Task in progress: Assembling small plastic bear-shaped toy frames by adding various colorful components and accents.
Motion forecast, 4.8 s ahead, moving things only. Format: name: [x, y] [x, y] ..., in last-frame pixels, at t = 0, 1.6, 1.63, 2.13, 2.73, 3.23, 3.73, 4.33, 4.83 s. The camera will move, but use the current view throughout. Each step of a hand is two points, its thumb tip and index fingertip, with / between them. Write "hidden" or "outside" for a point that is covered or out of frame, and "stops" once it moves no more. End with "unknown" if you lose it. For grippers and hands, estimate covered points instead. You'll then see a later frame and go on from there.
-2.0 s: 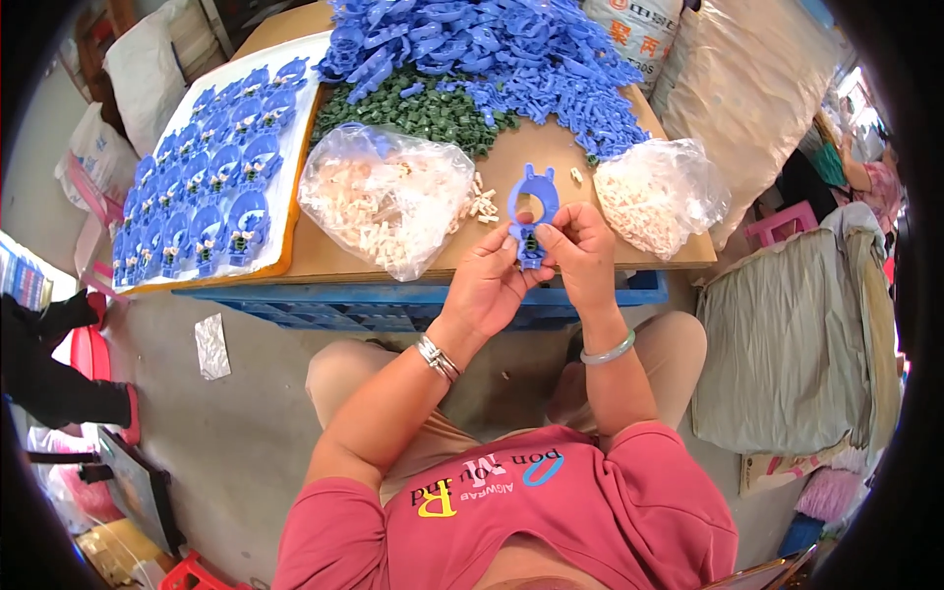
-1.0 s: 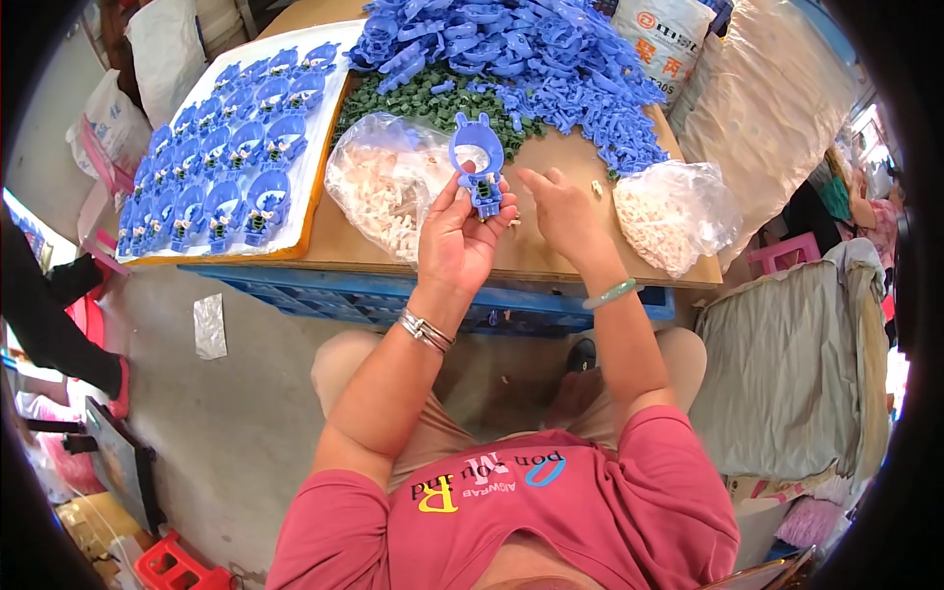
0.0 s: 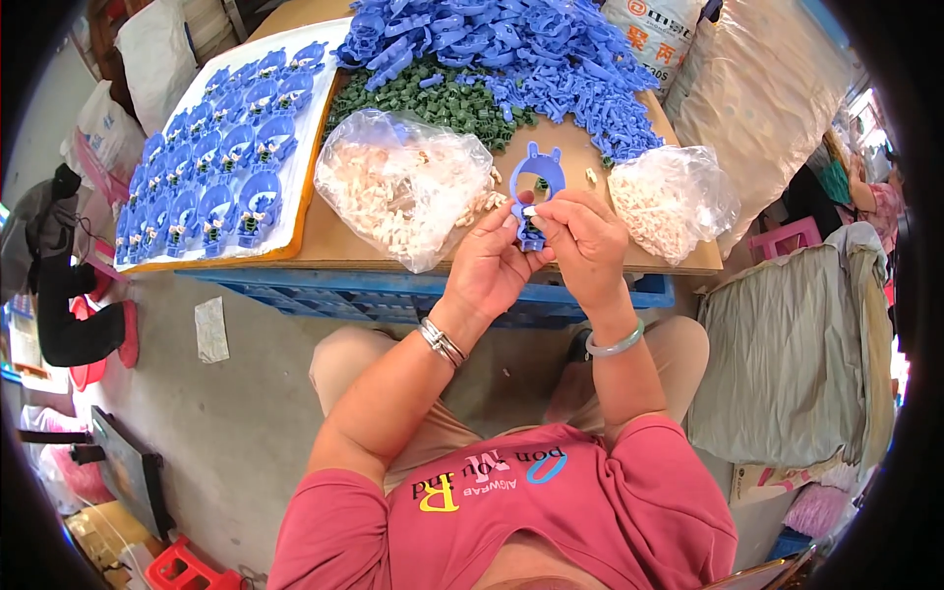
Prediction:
right hand: [543, 217]/[547, 210] [542, 231]/[548, 234] [541, 231]/[548, 235] [544, 239]/[556, 235] [547, 235]/[554, 221] [550, 235]/[550, 229] stops

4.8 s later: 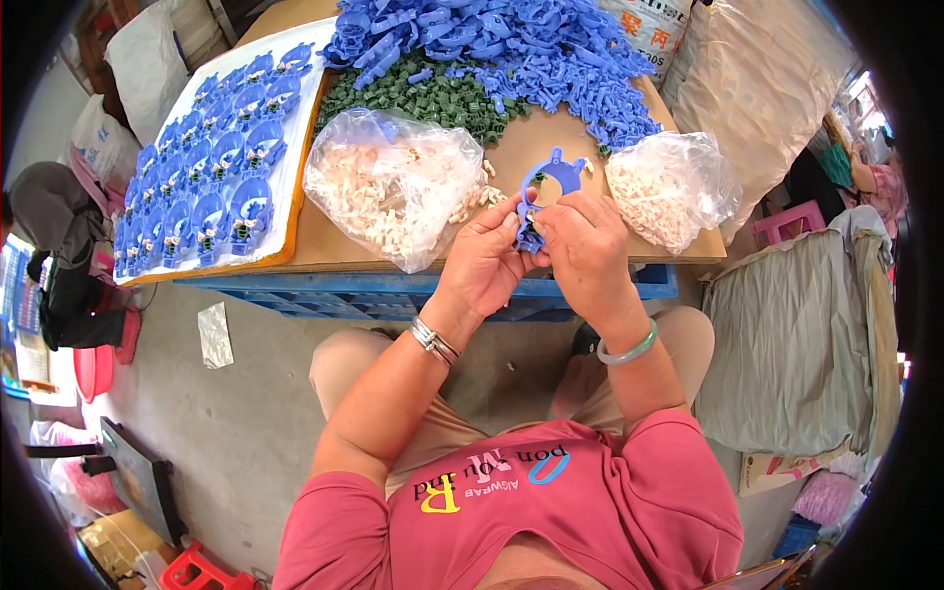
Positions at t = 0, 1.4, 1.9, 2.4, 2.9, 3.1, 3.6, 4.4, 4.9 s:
right hand: [550, 233]/[550, 224] [535, 228]/[540, 225] [540, 226]/[542, 221] [554, 225]/[569, 201] [543, 237]/[562, 218] [546, 233]/[580, 204] [543, 235]/[586, 207] [553, 238]/[556, 232] [546, 237]/[549, 229]

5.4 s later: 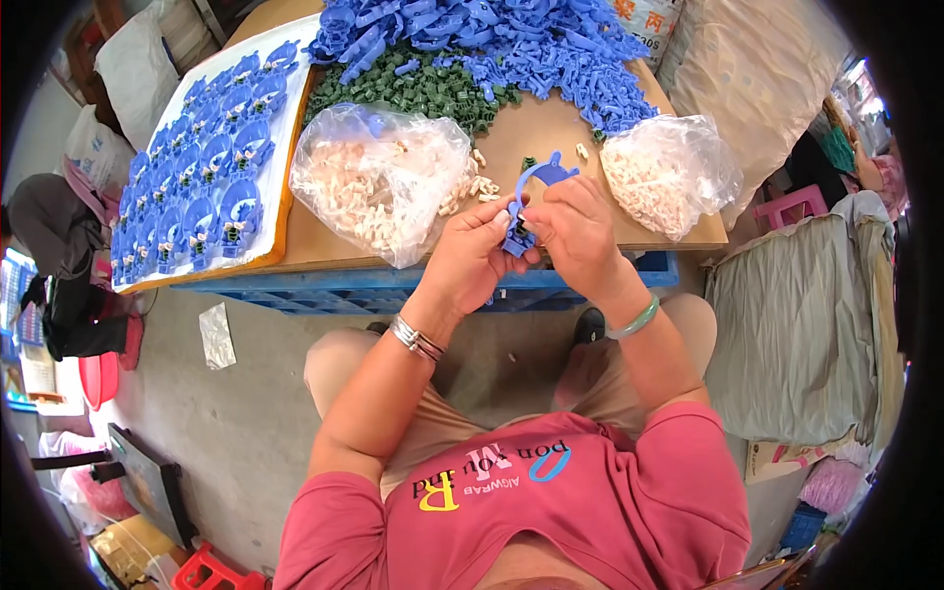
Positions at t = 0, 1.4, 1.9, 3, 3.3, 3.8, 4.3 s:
left hand: [506, 212]/[528, 198] [499, 218]/[510, 178] [502, 219]/[519, 185] [496, 205]/[511, 173] [495, 204]/[520, 177] stops
right hand: [537, 226]/[538, 219] [525, 232]/[534, 229] [529, 236]/[539, 244] [538, 231]/[547, 231] [552, 222]/[572, 164] [541, 223]/[565, 174] [566, 205]/[574, 166]

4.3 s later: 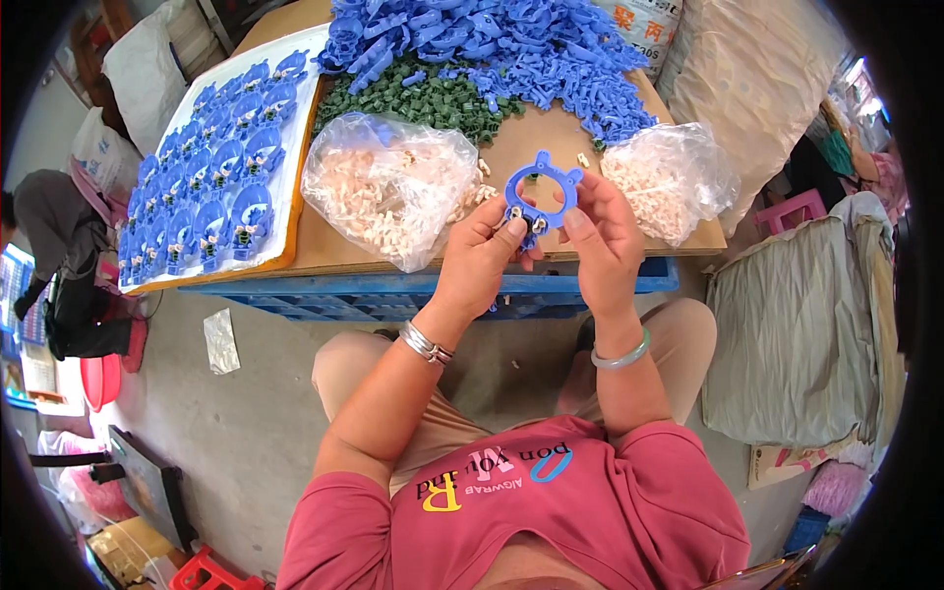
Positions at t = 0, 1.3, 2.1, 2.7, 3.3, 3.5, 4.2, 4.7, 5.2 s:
blue bear-shaped toy frame: [537, 202] [511, 193] [510, 186] [516, 190] stops
small blue plastic lever: hidden hidden [573, 121] [571, 209] [563, 196] [542, 198] [533, 193] stops
left hand: [520, 222]/[526, 189] [500, 211]/[502, 197] [489, 204]/[492, 192] [493, 207]/[498, 197] [499, 206]/[504, 195] [501, 208]/[506, 197] [507, 211]/[512, 193] [507, 217]/[513, 198] [505, 220]/[514, 204]
right hand: [569, 210]/[576, 173] [584, 125]/[586, 122] [589, 131]/[581, 118] [578, 218]/[569, 196] [571, 197]/[567, 170] [551, 200]/[548, 174] [536, 205]/[538, 177] [537, 209]/[541, 186] [525, 208]/[530, 182]

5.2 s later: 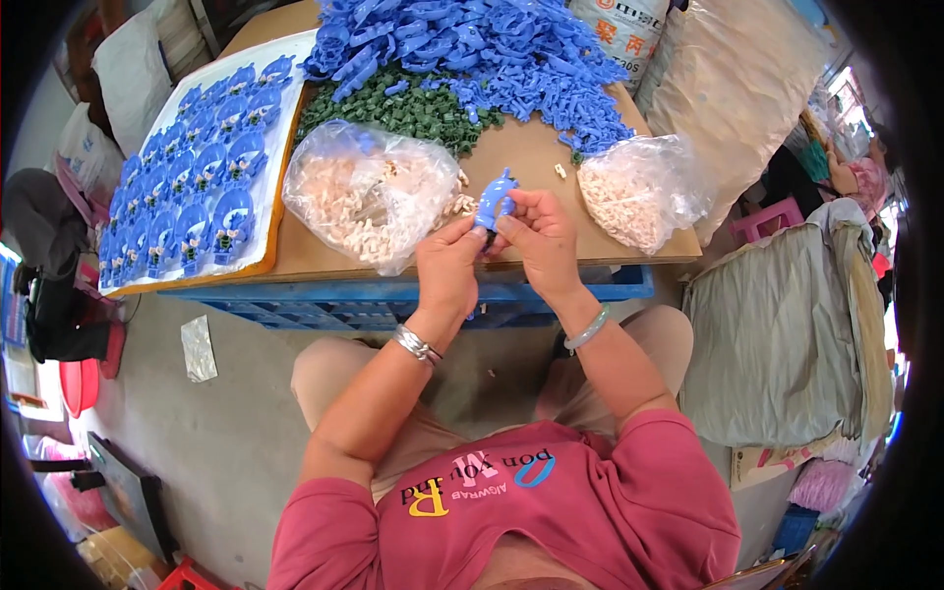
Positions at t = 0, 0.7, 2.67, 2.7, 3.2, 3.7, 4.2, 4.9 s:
left hand: [482, 230]/[490, 215] [470, 217]/[479, 207] [475, 210]/[479, 196] [476, 210]/[480, 196] [480, 215]/[485, 198] [475, 210]/[480, 194] [469, 210]/[473, 193] [477, 212]/[483, 199]
right hand: [501, 218]/[507, 193] [571, 137]/[572, 135] [519, 211]/[517, 180] [519, 210]/[518, 180] [525, 213]/[527, 207] [511, 219]/[510, 212] [524, 210]/[518, 202] [522, 216]/[519, 206]

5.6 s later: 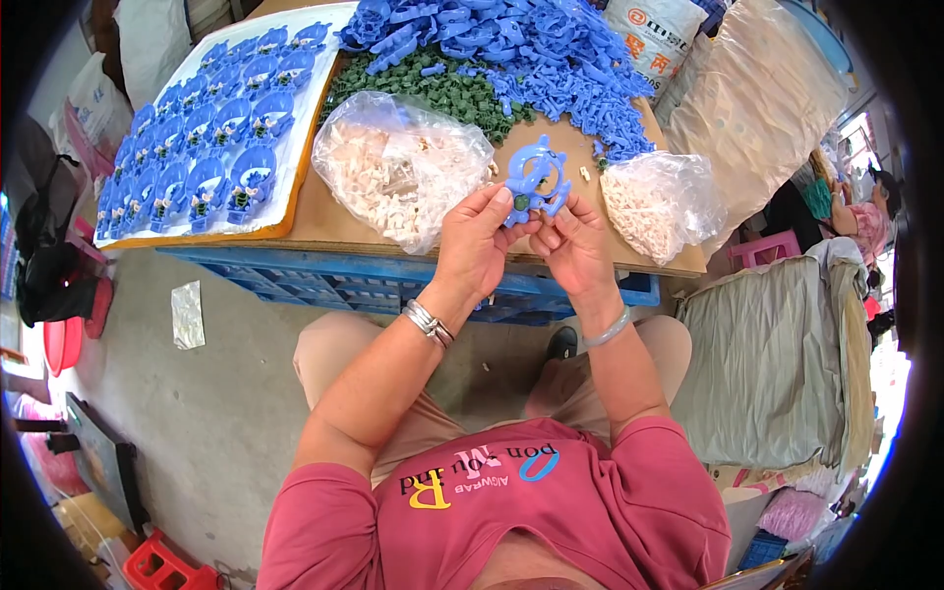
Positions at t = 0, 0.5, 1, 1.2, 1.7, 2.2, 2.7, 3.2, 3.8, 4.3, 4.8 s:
small blue plastic lever: [556, 199] [549, 200] [545, 202] [548, 205] [548, 208] [547, 206] [547, 206] [550, 210] [554, 203] [556, 201] [547, 219]
right hand: [563, 208]/[556, 203] [561, 207]/[554, 207] [556, 211]/[552, 214] [555, 215]/[551, 219] [551, 220]/[548, 226] [554, 217]/[549, 226] [553, 216]/[547, 226] [553, 221]/[548, 231] [548, 208]/[543, 213] stops

